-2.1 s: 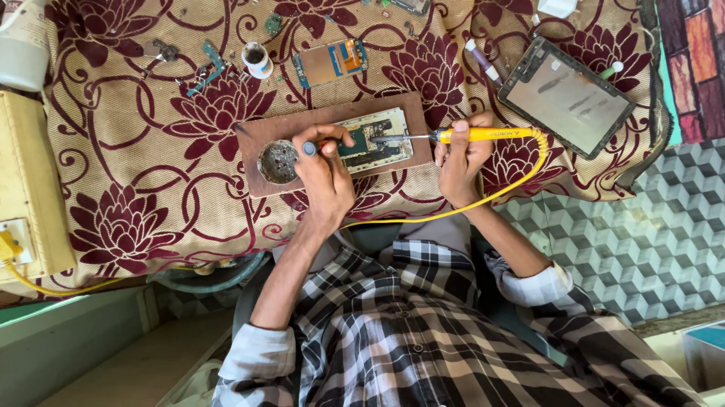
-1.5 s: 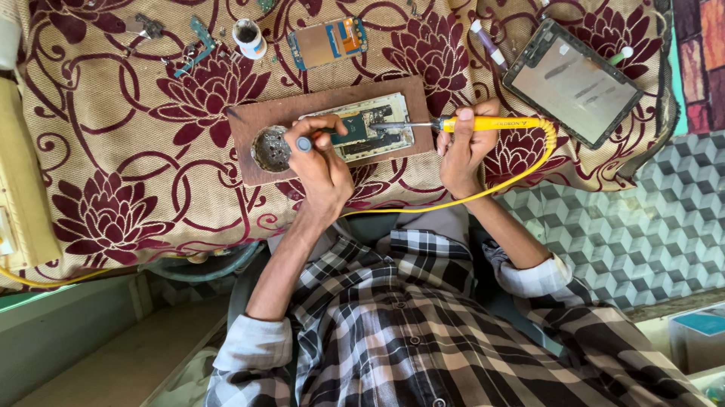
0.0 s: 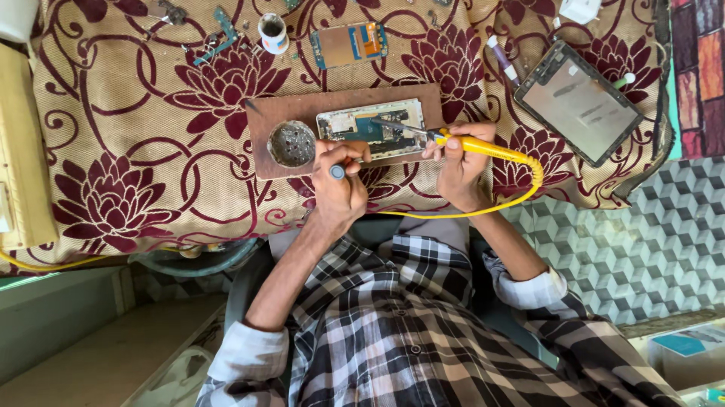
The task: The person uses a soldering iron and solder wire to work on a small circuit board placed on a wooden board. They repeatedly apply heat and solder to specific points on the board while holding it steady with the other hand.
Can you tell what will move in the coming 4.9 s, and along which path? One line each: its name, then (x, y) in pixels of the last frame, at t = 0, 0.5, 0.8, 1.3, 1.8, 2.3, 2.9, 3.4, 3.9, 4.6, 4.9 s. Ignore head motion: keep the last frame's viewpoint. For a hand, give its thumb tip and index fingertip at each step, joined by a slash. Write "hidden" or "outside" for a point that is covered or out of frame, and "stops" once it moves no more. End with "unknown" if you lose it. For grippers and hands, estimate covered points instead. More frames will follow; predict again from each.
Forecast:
yellow soldering iron: (464, 142) (472, 139) (496, 116) (477, 111) (472, 114) (468, 117) (456, 119) (449, 133) (462, 129) (447, 130) (440, 131)
small screwdriver with grey and orange handle: (338, 171) (339, 170) (341, 170) (352, 177) (351, 178) (353, 178) (358, 176) stops
left hand: (347, 158)/(352, 154) (347, 158)/(353, 154) (349, 160)/(353, 153) (363, 158)/(359, 156) (366, 160)/(359, 156) (363, 163)/(361, 158) (364, 165)/(364, 158) (366, 165)/(369, 158) stops
right hand: (452, 139)/(457, 133) (466, 135)/(467, 126) (509, 107)/(485, 107) (492, 95)/(478, 102) (483, 99)/(474, 107) (478, 100)/(474, 112) (457, 104)/(453, 113) (439, 126)/(445, 117) (453, 121)/(459, 115) (435, 121)/(440, 118) (428, 122)/(432, 117)

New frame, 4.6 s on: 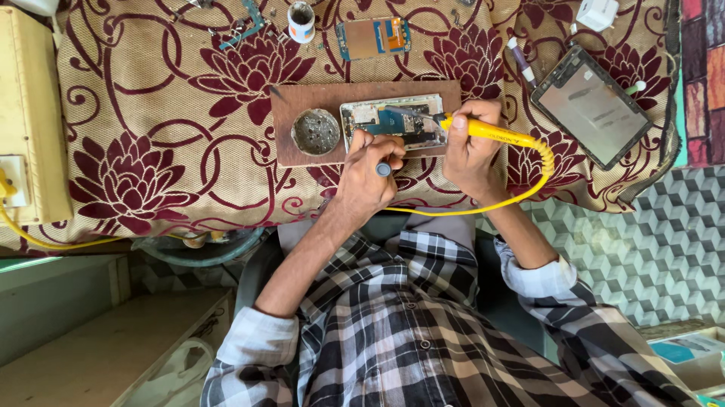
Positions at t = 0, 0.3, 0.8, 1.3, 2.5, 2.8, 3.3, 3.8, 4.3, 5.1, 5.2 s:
yellow soldering iron: (469, 127) (463, 127) (475, 134) (459, 137) (457, 145) (450, 144) (495, 140) (482, 149) (485, 153) (474, 149) (474, 150)
small screwdriver with grey and orange handle: (383, 168) (382, 169) (382, 170) (381, 170) (386, 172) (384, 172) (357, 161) (364, 167) (370, 171) (375, 180) (374, 178)
left hand: (385, 159)/(395, 150) (383, 160)/(394, 149) (384, 159)/(396, 150) (383, 161)/(396, 150) (386, 162)/(398, 152) (386, 158)/(398, 153) (367, 152)/(374, 146) (372, 154)/(382, 149) (377, 160)/(387, 153) stops
right hand: (458, 117)/(462, 114) (450, 118)/(455, 113) (465, 123)/(474, 119) (442, 128)/(451, 122) (442, 132)/(452, 127) (433, 138)/(444, 133) (500, 131)/(492, 129) (471, 148)/(475, 138) (473, 154)/(479, 142) (465, 147)/(469, 138) (464, 147)/(470, 137)

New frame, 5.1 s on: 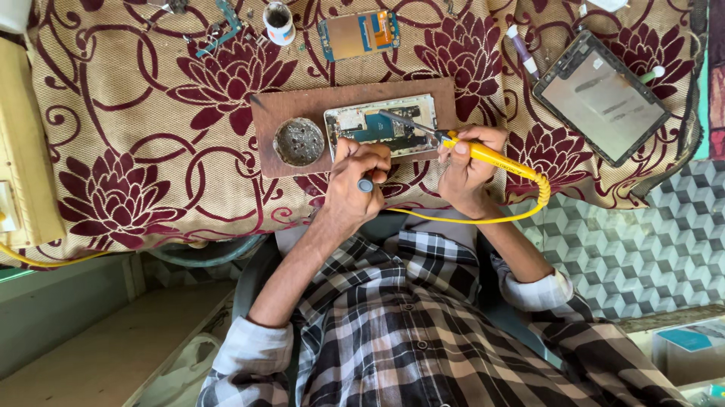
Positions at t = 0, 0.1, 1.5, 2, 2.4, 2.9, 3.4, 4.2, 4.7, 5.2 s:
yellow soldering iron: (470, 148) (470, 149) (466, 148) (468, 148) (469, 145) (479, 140) (509, 128) (503, 83) (483, 71) (477, 75)
small screwdriver with grey and orange handle: (366, 184) (365, 182) (372, 184) (372, 183) (376, 182) (362, 171) (358, 170) (360, 166) (356, 164) (352, 164)
left hand: (375, 160)/(379, 160) (373, 164)/(379, 161) (378, 166)/(387, 162) (380, 164)/(387, 162) (379, 168)/(388, 161) (368, 159)/(379, 151) (370, 155)/(377, 149) (362, 167)/(378, 147) (358, 161)/(376, 146) (363, 157)/(371, 158)
right hand: (460, 146)/(466, 136) (459, 147)/(466, 135) (453, 145)/(459, 135) (457, 143)/(465, 135) (457, 142)/(463, 134) (466, 133)/(476, 121) (520, 115)/(497, 121) (494, 70)/(493, 91) (461, 66)/(469, 75) (456, 73)/(462, 76)

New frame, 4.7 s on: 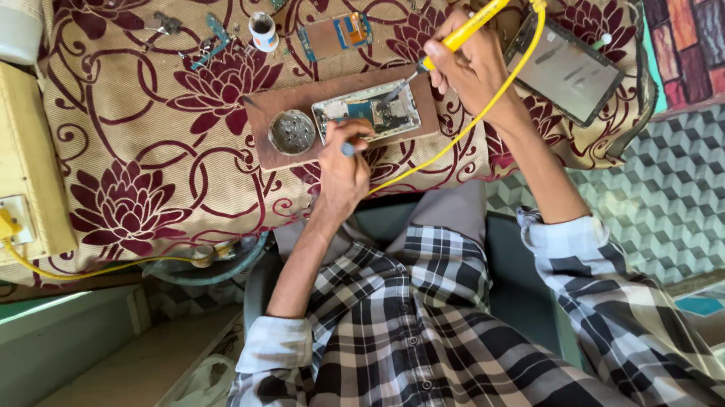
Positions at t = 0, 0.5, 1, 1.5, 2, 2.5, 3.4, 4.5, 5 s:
yellow soldering iron: (449, 44) (443, 48) (471, 119) (482, 114) (491, 110) (496, 116) (499, 116) (485, 120) (489, 118)
small screwdriver with grey and orange handle: (349, 147) (344, 146) (345, 149) (341, 154) hidden hidden hidden (318, 144) (353, 104)
teal L-shaped phone circuit board: (360, 113) (360, 113) (360, 113) (360, 113) (364, 135) (378, 128) (366, 125) (411, 136) (411, 136)
left hand: (350, 145)/(364, 126) (354, 139)/(361, 137) (359, 141)/(368, 143) (356, 143)/(361, 143) (352, 137)/(346, 114) (355, 150)/(365, 123) (376, 147)/(380, 117) (332, 134)/(302, 104) (364, 107)/(363, 83)
right hand: (429, 43)/(437, 51) (425, 48)/(431, 52) (466, 107)/(465, 113) (476, 110)/(480, 100) (488, 107)/(487, 97) (487, 113)/(489, 104) (496, 110)/(493, 103) (484, 119)/(477, 105) (488, 120)/(479, 103)

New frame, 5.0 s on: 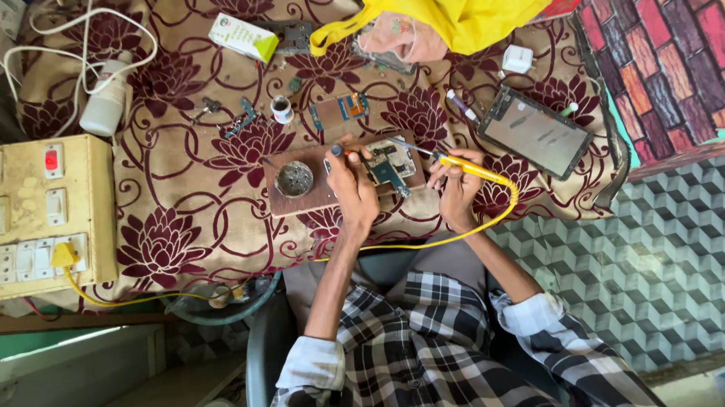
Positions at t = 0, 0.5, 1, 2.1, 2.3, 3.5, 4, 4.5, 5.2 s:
yellow soldering iron: (460, 165) (456, 169) (453, 161) (430, 122) (433, 125) (472, 152) (466, 160) (456, 162) (456, 154)
small screwdriver with grey and orange handle: (341, 153) (336, 153) (340, 164) (349, 166) (344, 162) (353, 168) (366, 174) (360, 188) (358, 190)
teal L-shaped phone circuit board: (384, 172) (384, 172) (376, 173) (366, 177) (363, 174) (376, 171) (381, 171) (375, 165) (368, 167)
left hand: (350, 154)/(349, 137) (343, 163)/(341, 139) (347, 173)/(344, 136) (355, 169)/(359, 164) (347, 171)/(352, 161) (359, 166)/(360, 160) (361, 177)/(371, 171) (361, 180)/(368, 169) (360, 182)/(366, 166)
right hand: (457, 166)/(453, 154) (450, 165)/(443, 163) (444, 152)/(439, 157) (419, 116)/(422, 134) (426, 120)/(426, 137) (478, 146)/(463, 149) (462, 152)/(456, 151) (448, 158)/(446, 155) (450, 145)/(447, 146)

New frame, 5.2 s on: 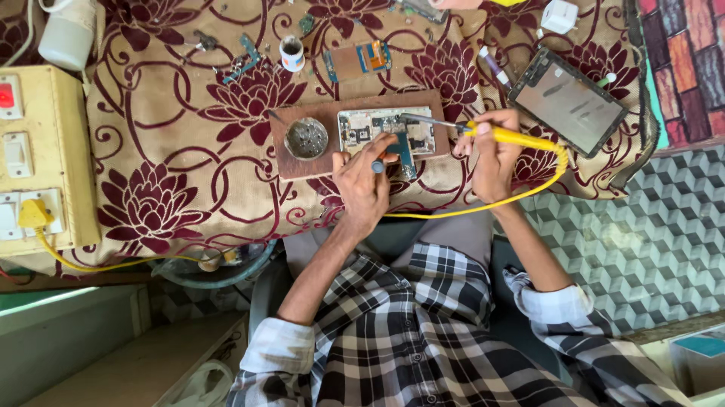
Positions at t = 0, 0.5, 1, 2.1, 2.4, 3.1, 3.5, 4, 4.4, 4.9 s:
yellow soldering iron: (489, 132) (479, 130) (468, 128) (454, 75) (462, 77) (489, 107) (471, 122) (483, 124) (476, 125) (490, 129)
small screwdriver with grey and orange handle: (377, 165) (380, 172) (403, 177) (403, 177) (402, 176) (396, 174) (400, 175) (398, 179) (397, 178) (388, 174)
left hand: (379, 156)/(389, 139) (380, 158)/(389, 141) (388, 173)/(402, 147) (387, 169)/(402, 148) (387, 171)/(403, 147) (382, 173)/(398, 144) (384, 176)/(401, 146) (385, 173)/(397, 151) (392, 168)/(398, 149) (391, 165)/(392, 146)
right hand: (484, 122)/(479, 123) (476, 117)/(468, 125) (457, 115)/(460, 123) (433, 74)/(449, 82) (448, 66)/(461, 91) (497, 97)/(479, 107) (476, 112)/(462, 121) (491, 116)/(474, 121) (482, 112)/(467, 123) (501, 119)/(483, 126)

